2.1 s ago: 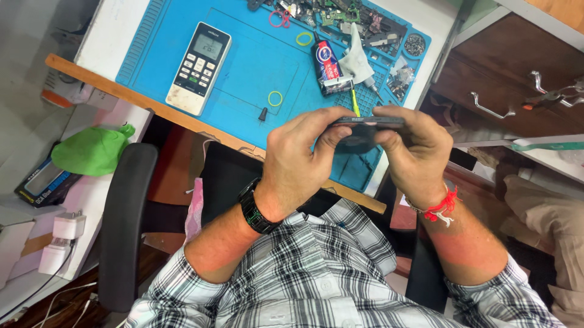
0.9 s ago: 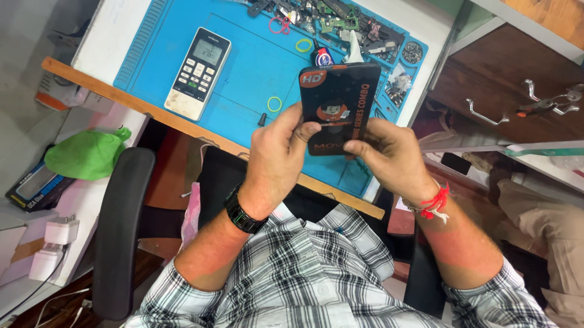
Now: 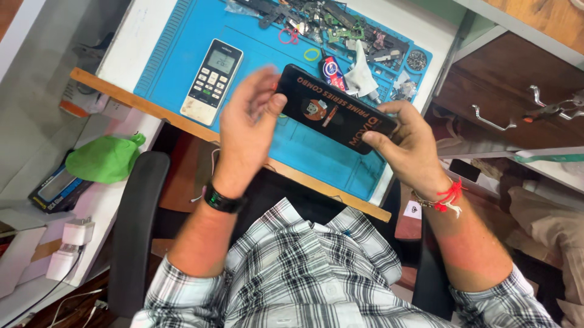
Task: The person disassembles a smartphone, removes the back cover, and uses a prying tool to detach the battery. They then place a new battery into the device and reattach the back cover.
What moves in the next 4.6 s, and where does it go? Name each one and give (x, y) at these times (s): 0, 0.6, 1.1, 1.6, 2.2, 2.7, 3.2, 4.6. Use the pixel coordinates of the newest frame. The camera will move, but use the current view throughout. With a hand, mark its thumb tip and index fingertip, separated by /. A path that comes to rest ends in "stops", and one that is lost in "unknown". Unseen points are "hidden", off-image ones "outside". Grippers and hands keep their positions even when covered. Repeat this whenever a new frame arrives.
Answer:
smartphone with exposed inner frame: (336, 110) (327, 104) (228, 71) (222, 77) (279, 92) (285, 103) (231, 63) (292, 94)
red and blue glue tube: (333, 73) (333, 73) (333, 73) (344, 62) hidden hidden hidden hidden
left hand: (281, 96)/(268, 70) (273, 79)/(265, 64) (181, 62)/(191, 61) (172, 75)/(182, 72) (232, 78)/(237, 76) (240, 82)/(244, 80) (185, 80)/(189, 70) (247, 83)/(252, 77)
right hand: (368, 134)/(375, 110) (363, 125)/(368, 109) (313, 127)/(303, 109) (337, 97)/(330, 78) unknown

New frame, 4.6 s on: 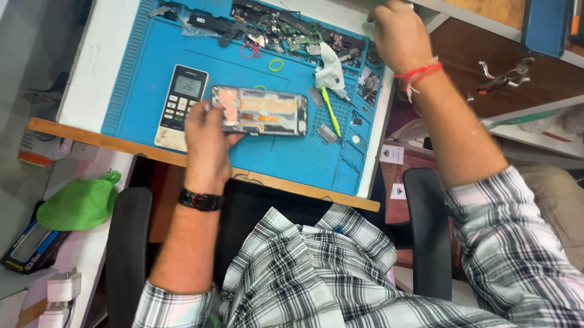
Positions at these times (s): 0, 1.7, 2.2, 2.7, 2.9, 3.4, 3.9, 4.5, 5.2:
smartphone with exposed inner frame: (258, 112) (269, 117) stops
black glue bottle with red label: hidden outside (301, 133) (295, 148) (296, 151) (297, 155) (298, 155) (299, 156) (227, 91)
left hand: (216, 105)/(221, 98) (301, 108)/(277, 85) (319, 131)/(306, 113) (313, 140)/(301, 122) (315, 147)/(307, 125) (318, 153)/(311, 131) (318, 153)/(311, 132) (316, 155)/(313, 134) (211, 56)/(209, 25)
right hand: (382, 24)/(375, 21) (414, 12)/outside (355, 128)/(345, 102) (327, 135)/(318, 126) (324, 141)/(319, 128) (337, 125)/(332, 117) (338, 125)/(334, 118) (333, 128)/(332, 121) (327, 131)/(328, 105)

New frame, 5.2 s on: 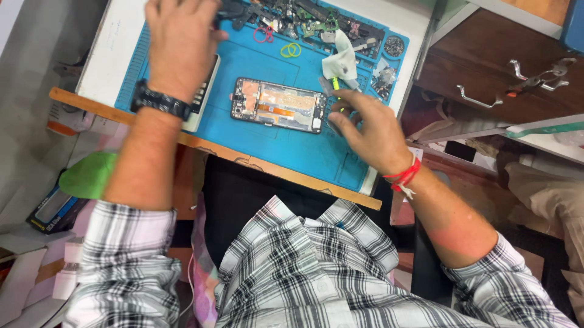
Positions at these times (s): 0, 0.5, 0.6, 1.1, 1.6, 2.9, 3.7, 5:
black glue bottle with red label: (230, 72) (181, 26) stops
left hand: (220, 37)/(219, 5) (246, 117)/(247, 102) (249, 123)/(251, 102) (249, 128)/(251, 105) (254, 130)/(255, 108) stops
right hand: (333, 119)/(336, 92) (308, 126)/(303, 114) (288, 125)/(287, 109) (278, 124)/(269, 110) stops

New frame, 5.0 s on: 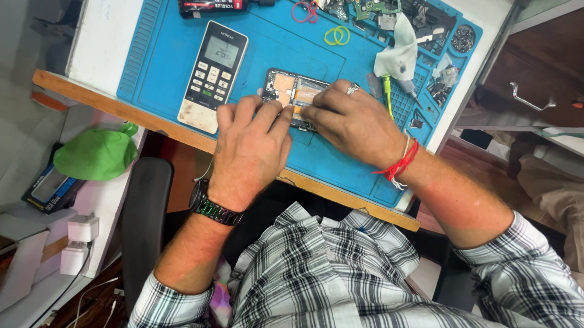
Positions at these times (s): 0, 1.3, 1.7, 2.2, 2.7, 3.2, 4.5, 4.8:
left hand: (287, 131)/(289, 107) (279, 126)/(285, 109) (279, 126)/(283, 111) (310, 112)/(286, 109) (304, 111)/(285, 110) (304, 111)/(286, 109) (290, 129)/(289, 108) (291, 128)/(297, 108)
right hand: (314, 128)/(306, 114) (346, 124)/(329, 116) (343, 125)/(322, 116) (344, 129)/(318, 119) (357, 128)/(326, 119) (347, 130)/(319, 118) (345, 123)/(304, 115) (337, 130)/(321, 114)

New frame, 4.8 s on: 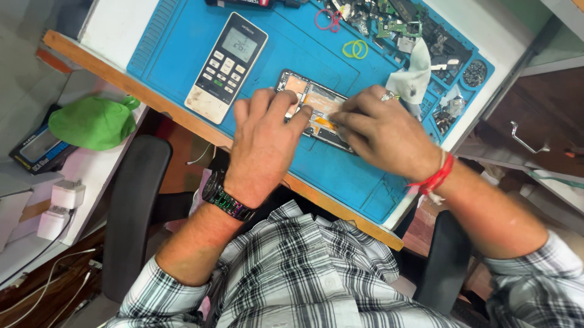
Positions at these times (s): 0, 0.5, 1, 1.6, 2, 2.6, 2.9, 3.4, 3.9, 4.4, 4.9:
left hand: (301, 127)/(310, 107) (305, 127)/(315, 112) (315, 129)/(320, 122) (317, 131)/(326, 121) (318, 133)/(322, 127) (316, 135)/(318, 131) (314, 134)/(312, 131) (312, 128)/(319, 117) (302, 129)/(300, 110) (297, 125)/(297, 111) (294, 116)/(290, 115)
right hand: (346, 136)/(333, 118) (341, 139)/(340, 125) (345, 143)/(348, 119) (346, 146)/(341, 129) (346, 140)/(347, 126) (349, 141)/(347, 132) (352, 145)/(344, 131) (348, 142)/(338, 129) (353, 137)/(328, 120) (353, 129)/(322, 116) (345, 125)/(311, 112)

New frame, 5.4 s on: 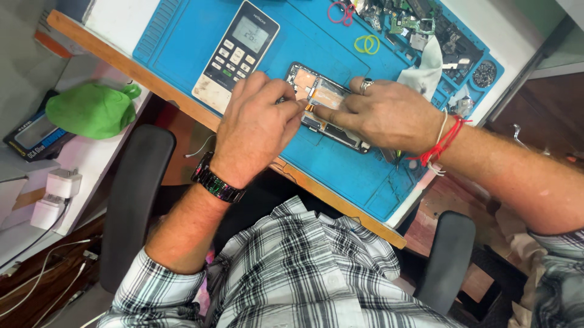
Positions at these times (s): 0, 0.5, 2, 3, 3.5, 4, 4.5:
left hand: (302, 112)/(298, 109) (300, 110)/(299, 107) (297, 113)/(300, 97) stops
right hand: (354, 122)/(315, 106) (351, 121)/(314, 103) (342, 122)/(312, 99) (338, 126)/(309, 99) (339, 125)/(308, 98) stops

